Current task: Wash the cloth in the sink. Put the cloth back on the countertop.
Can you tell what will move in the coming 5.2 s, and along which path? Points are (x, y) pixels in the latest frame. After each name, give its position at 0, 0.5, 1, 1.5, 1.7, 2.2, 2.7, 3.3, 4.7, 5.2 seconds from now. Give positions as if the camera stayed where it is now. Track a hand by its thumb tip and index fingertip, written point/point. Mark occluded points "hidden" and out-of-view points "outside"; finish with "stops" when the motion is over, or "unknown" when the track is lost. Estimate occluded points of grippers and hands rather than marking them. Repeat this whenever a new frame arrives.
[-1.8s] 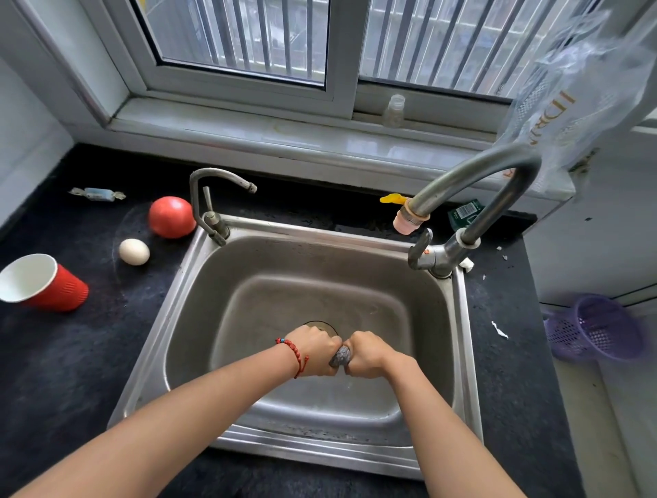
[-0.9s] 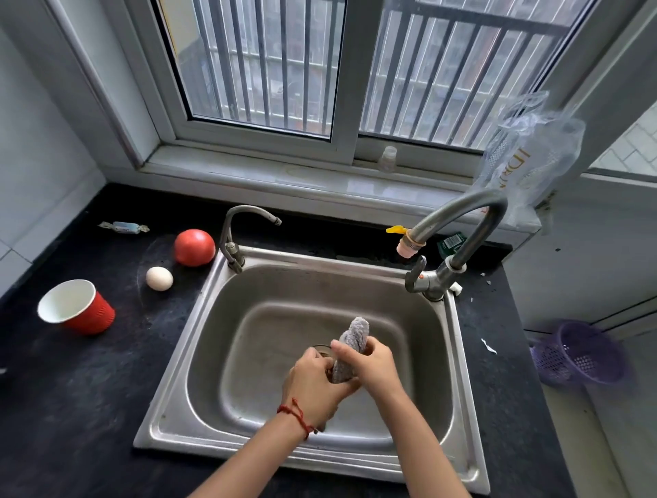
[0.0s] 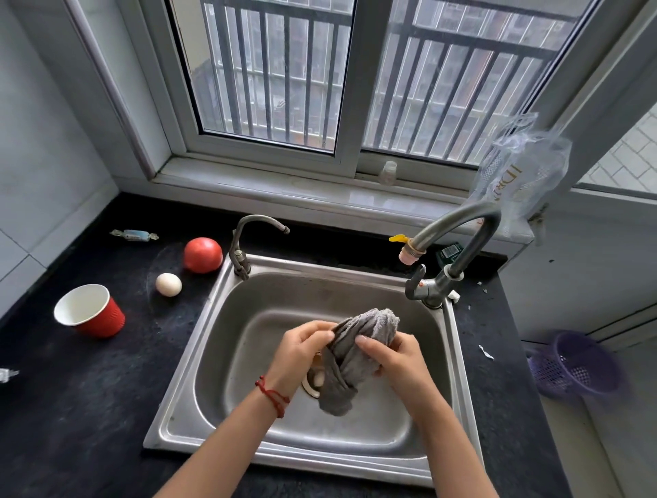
gray textured cleaning cloth: (351, 355) (344, 356) (349, 335) (348, 336) (335, 340) (322, 356) (359, 391) (357, 398) (318, 431) outside
left hand: (339, 334)/(348, 334) (356, 341)/(342, 340) (332, 329)/(332, 330) (297, 294)/(311, 301) (292, 303)/(317, 309) (280, 343)/(284, 341) (271, 362)/(318, 332) (356, 357)/(363, 366) (320, 430)/(297, 404) outside
right hand: (352, 339)/(357, 346) (364, 328)/(378, 322) (372, 321)/(363, 326) (406, 295)/(386, 303) (390, 319)/(359, 316) (363, 359)/(358, 352) (404, 368)/(411, 348) (390, 348)/(340, 371) (322, 413)/(304, 408) outside

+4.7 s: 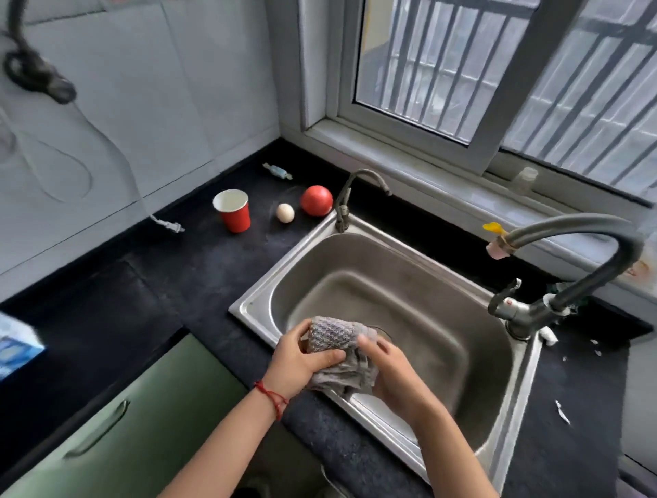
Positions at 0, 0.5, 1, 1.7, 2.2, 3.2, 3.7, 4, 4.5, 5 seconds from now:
gray textured cleaning cloth: (341, 353) (188, 427) outside outside outside hidden hidden hidden hidden hidden
left hand: (343, 355)/(334, 326) (94, 463)/(101, 464) outside outside unknown
right hand: (349, 337)/(338, 334) (195, 417)/(192, 415) outside outside outside unknown

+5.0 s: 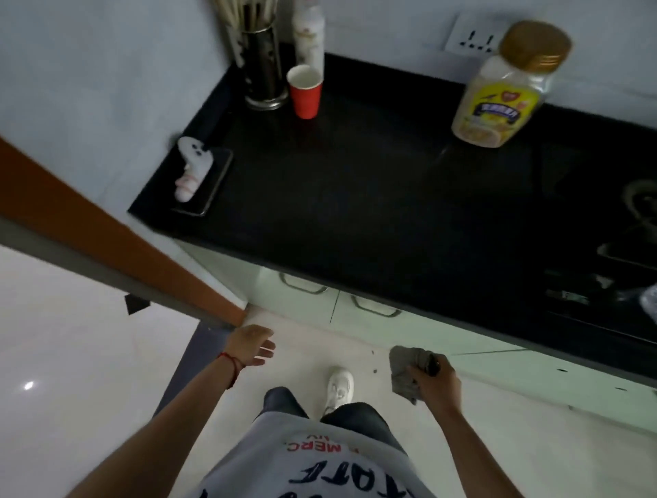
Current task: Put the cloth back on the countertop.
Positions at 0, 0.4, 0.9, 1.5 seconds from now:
gray textured cleaning cloth: (410, 372) (401, 304) (389, 148) (390, 110)
left hand: (273, 331)/(275, 337) (303, 254)/(307, 248) (310, 180)/(303, 163) (310, 185)/(303, 169)
right hand: (414, 366)/(416, 361) (410, 300)/(413, 292) (396, 142)/(404, 137) (394, 97)/(405, 103)

